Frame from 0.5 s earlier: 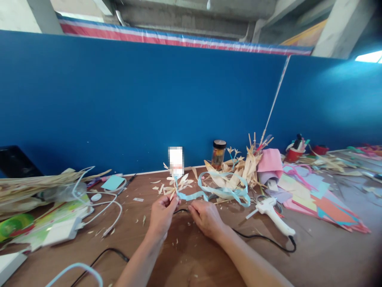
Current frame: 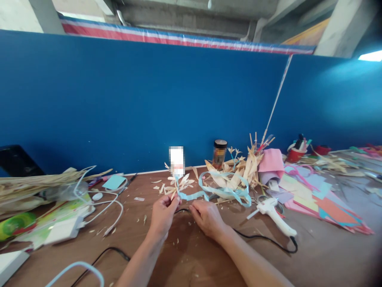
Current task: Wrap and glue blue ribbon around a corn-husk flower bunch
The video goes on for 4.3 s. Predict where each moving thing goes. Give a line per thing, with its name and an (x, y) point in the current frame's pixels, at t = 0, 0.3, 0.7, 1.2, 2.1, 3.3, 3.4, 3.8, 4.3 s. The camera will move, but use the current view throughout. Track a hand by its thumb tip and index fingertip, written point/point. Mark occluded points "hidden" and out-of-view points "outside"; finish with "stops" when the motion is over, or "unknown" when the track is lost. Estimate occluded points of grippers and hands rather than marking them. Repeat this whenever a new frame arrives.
corn-husk flower bunch: (177, 185) (177, 185) (178, 185) (177, 186) (178, 185) (186, 189) (187, 189) (191, 189) (191, 189)
left hand: (181, 196)/(181, 199) (181, 196)/(181, 199) (181, 197)/(181, 199) (181, 197)/(181, 198) (181, 197)/(181, 198) (188, 201)/(186, 205) (188, 201)/(187, 205) (191, 204)/(193, 206) (193, 204)/(195, 200)
right hand: (192, 207)/(194, 214) (192, 207)/(195, 214) (192, 207)/(195, 215) (192, 207)/(195, 215) (192, 207)/(195, 215) (199, 196)/(199, 191) (199, 196)/(199, 194) stops

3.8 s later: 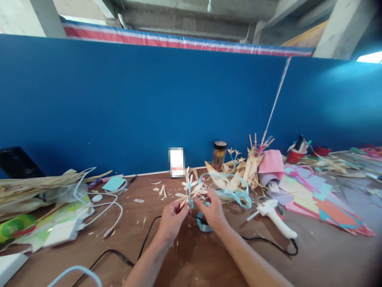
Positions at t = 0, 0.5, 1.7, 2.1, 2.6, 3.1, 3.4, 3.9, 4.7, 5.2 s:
right hand: (197, 199)/(198, 196) (197, 199)/(197, 196) (199, 197)/(202, 191) (193, 199)/(190, 199) (192, 201)/(193, 201) (193, 200)/(191, 200) (191, 202)/(192, 201) (197, 196)/(194, 195) (198, 198)/(201, 188) (197, 198)/(198, 197)

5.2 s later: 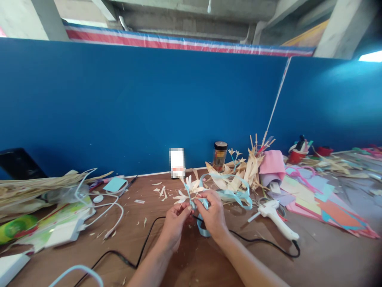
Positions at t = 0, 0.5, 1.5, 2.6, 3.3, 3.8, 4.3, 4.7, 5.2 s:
corn-husk flower bunch: (189, 192) (191, 193) (183, 191) (189, 194) (190, 197) (192, 198) (194, 199) (195, 198) (186, 194)
left hand: (192, 206)/(191, 210) (195, 208)/(195, 209) (187, 205)/(185, 202) (192, 209)/(192, 207) (191, 212)/(191, 213) (191, 213)/(193, 214) (195, 216)/(196, 216) (196, 215)/(197, 216) (191, 207)/(192, 206)
right hand: (198, 199)/(198, 198) (200, 201)/(199, 200) (203, 200)/(197, 192) (202, 203)/(198, 202) (198, 198)/(198, 204) (201, 200)/(200, 204) (199, 199)/(196, 207) (200, 198)/(198, 211) (196, 201)/(194, 200)

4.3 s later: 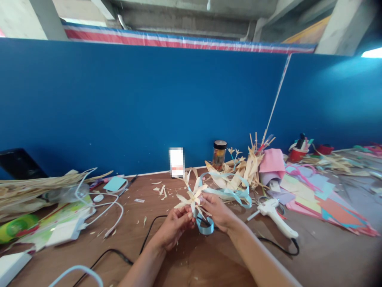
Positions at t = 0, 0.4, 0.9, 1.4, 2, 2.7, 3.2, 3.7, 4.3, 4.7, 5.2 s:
corn-husk flower bunch: (193, 198) (194, 197) (186, 193) (190, 195) (189, 193) (193, 191) (190, 191) (191, 191) (193, 192) (193, 192) (190, 191)
light blue ribbon: (223, 193) (223, 193) (221, 194) (224, 193) (223, 193) (227, 194) (231, 194) (233, 194) (233, 194) (234, 194) (229, 194)
left hand: (194, 214)/(195, 215) (195, 214)/(196, 215) (190, 206)/(191, 205) (193, 209)/(194, 209) (193, 208)/(193, 208) (197, 209)/(195, 213) (193, 206)/(191, 207) (196, 208)/(195, 212) (198, 208)/(199, 214) (197, 208)/(199, 213) (193, 207)/(195, 207)
right hand: (198, 198)/(196, 206) (199, 197)/(197, 210) (195, 199)/(194, 199) (206, 187)/(198, 194) (202, 191)/(199, 194) (201, 195)/(200, 195) (204, 198)/(207, 186) (204, 196)/(200, 189) (205, 195)/(202, 191) (206, 195)/(202, 193) (196, 210)/(192, 202)

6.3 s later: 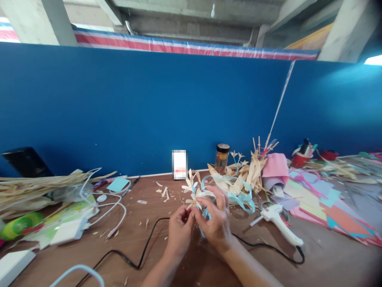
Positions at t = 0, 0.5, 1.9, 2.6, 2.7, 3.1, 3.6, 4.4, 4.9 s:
light blue ribbon: (233, 198) (234, 197) (233, 198) (233, 198) (233, 198) (233, 198) (233, 198) (244, 200) (245, 199)
left hand: (198, 210)/(199, 211) (198, 211)/(199, 211) (196, 210)/(197, 212) (197, 210)/(197, 211) (197, 211)/(197, 212) (198, 213)/(198, 207) (195, 209)/(197, 210) (188, 212)/(192, 209) (190, 213)/(193, 211)
right hand: (199, 206)/(198, 200) (199, 209)/(198, 202) (198, 208)/(198, 199) (198, 209)/(197, 198) (197, 211)/(193, 200) (195, 218)/(189, 204) (202, 209)/(198, 198) (209, 198)/(220, 184) (212, 197)/(213, 194)

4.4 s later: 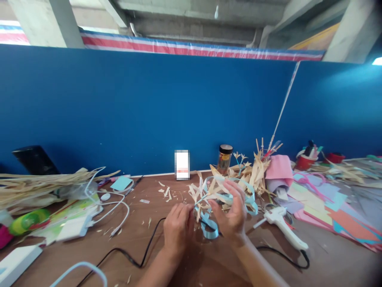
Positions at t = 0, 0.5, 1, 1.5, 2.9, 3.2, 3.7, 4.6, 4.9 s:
corn-husk flower bunch: (201, 195) (203, 195) (203, 195) (203, 195) (164, 184) (165, 184) (170, 185) stops
light blue ribbon: (247, 201) (248, 201) (248, 200) (248, 200) (230, 198) (230, 197) (230, 198) (224, 199) (224, 198)
left hand: (191, 212)/(194, 209) (192, 213)/(195, 211) (192, 213)/(196, 211) (193, 213)/(195, 213) (171, 194)/(170, 195) (172, 196)/(170, 195) (175, 197)/(174, 197) (178, 197)/(178, 199) (180, 197)/(179, 198)
right hand: (212, 199)/(223, 185) (215, 198)/(216, 194) (214, 198)/(213, 195) (215, 198)/(213, 193) (205, 206)/(202, 197) (206, 206)/(201, 198) (206, 206)/(200, 200) (187, 225)/(187, 224) (191, 216)/(190, 221)

